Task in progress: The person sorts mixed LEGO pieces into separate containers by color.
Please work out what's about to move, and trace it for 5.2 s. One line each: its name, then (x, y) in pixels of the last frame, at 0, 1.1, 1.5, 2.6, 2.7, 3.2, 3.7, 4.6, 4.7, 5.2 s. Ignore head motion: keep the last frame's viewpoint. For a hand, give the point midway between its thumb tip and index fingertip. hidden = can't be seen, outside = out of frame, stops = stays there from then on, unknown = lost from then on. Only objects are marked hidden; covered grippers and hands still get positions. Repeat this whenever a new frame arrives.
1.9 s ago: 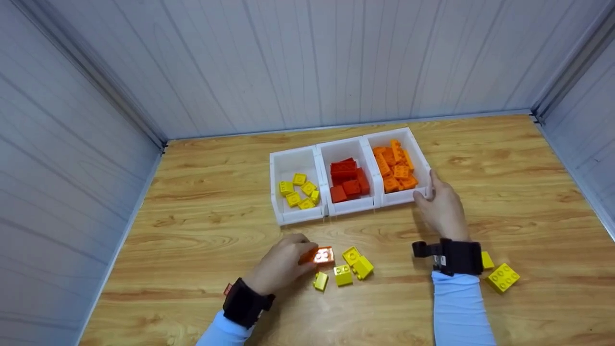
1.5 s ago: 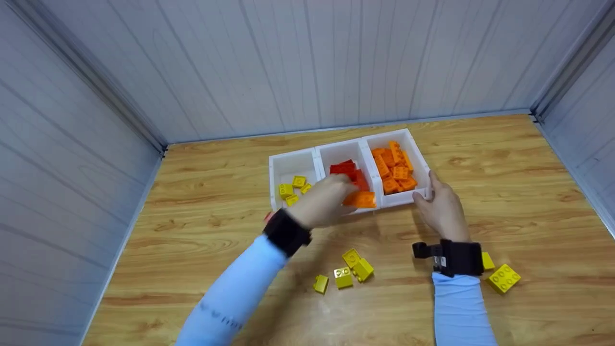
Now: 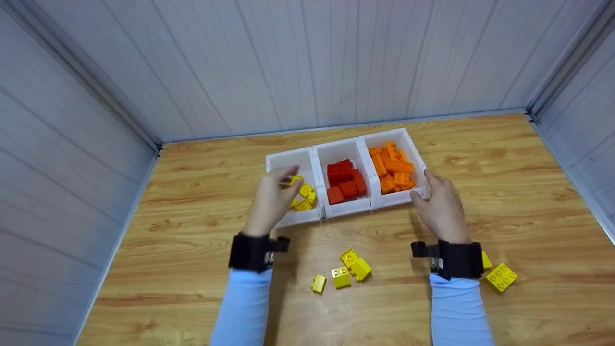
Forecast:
small yellow brick: (360, 269) (361, 270) (360, 234) hidden hidden hidden hidden hidden hidden hidden
square yellow brick: (341, 278) (341, 278) (341, 278) (341, 278) (341, 278) (339, 278) (341, 281) (327, 233) (318, 219) (285, 191)

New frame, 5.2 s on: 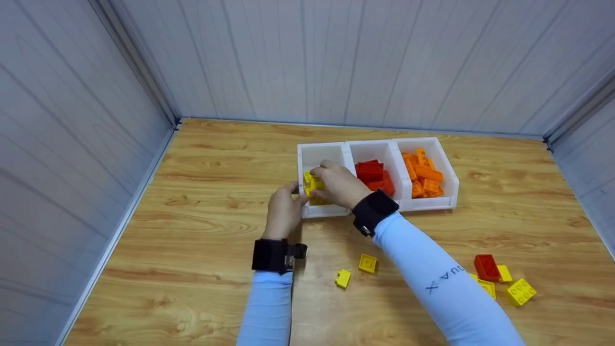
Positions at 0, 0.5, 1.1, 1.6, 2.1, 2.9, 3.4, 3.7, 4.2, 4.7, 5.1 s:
square yellow brick: (367, 263) (367, 263) (371, 261) (375, 263) (364, 227) (329, 189) hidden hidden hidden hidden hidden
narrow yellow brick: (342, 279) (342, 279) (342, 279) (342, 279) (342, 279) (342, 279) (342, 279) (342, 279) (341, 283) (341, 286) (339, 226)
right hand: (310, 183) (336, 203) (358, 260) (362, 263) (349, 227) (317, 193) (333, 220) (336, 253) (338, 285) (336, 285) (333, 228)

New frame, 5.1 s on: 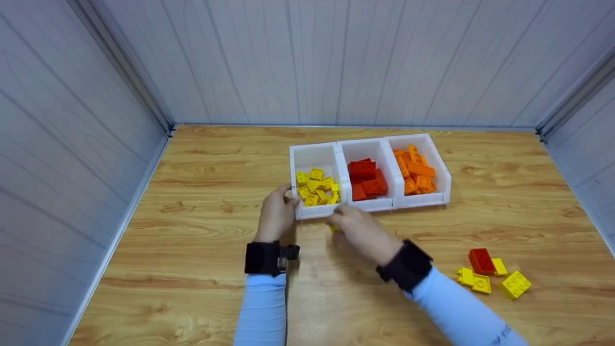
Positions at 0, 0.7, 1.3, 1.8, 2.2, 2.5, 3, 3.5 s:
narrow yellow brick: (332, 226) (323, 187) hidden hidden hidden hidden hidden hidden
red brick: (481, 261) (481, 261) (481, 261) (481, 259) (482, 259) (480, 244) (389, 173) (363, 164)
right hand: (326, 228) (323, 191) (455, 215) (470, 252) (472, 257) (464, 238) (382, 171) (354, 162)

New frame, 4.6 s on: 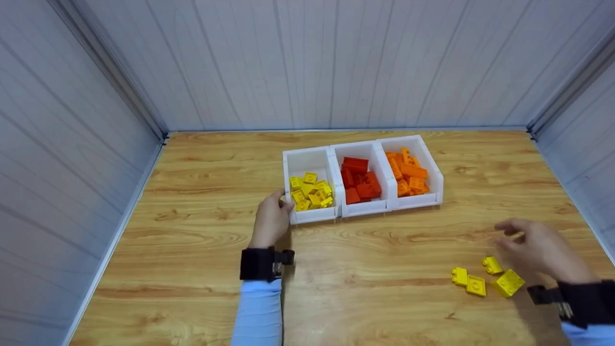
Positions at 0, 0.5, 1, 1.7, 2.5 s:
large yellow brick: (508, 283) (510, 280) (512, 286) (407, 207) (316, 193)
right hand: (490, 233) (490, 271) (500, 281) (400, 205) (313, 191)

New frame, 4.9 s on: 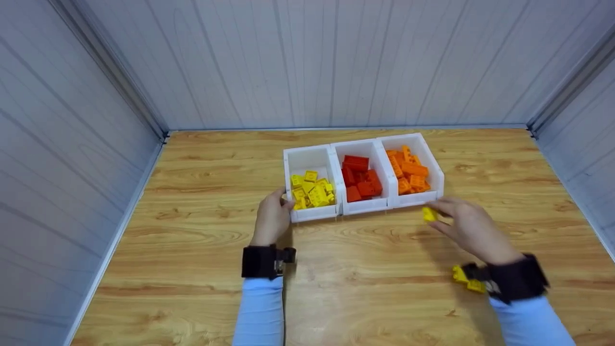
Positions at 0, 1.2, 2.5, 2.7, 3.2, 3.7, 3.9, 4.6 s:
narrow yellow brick: (459, 274) (459, 274) (459, 274) (460, 271) (462, 277) (437, 251) (393, 223) (299, 193)
right hand: (423, 213) (311, 174) (452, 254) (450, 267) (454, 276) (427, 250) (385, 224) (296, 196)

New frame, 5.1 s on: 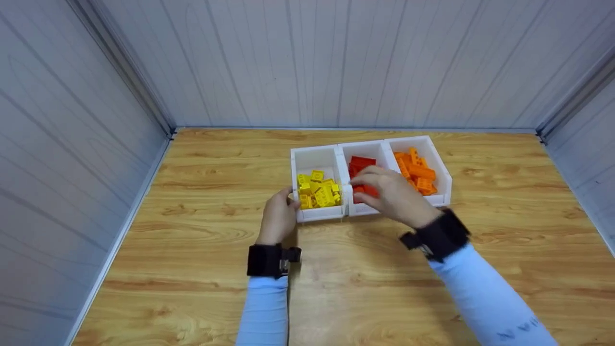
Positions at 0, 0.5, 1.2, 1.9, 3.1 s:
square yellow brick: hidden (485, 290) (485, 286) (416, 226) (330, 187)

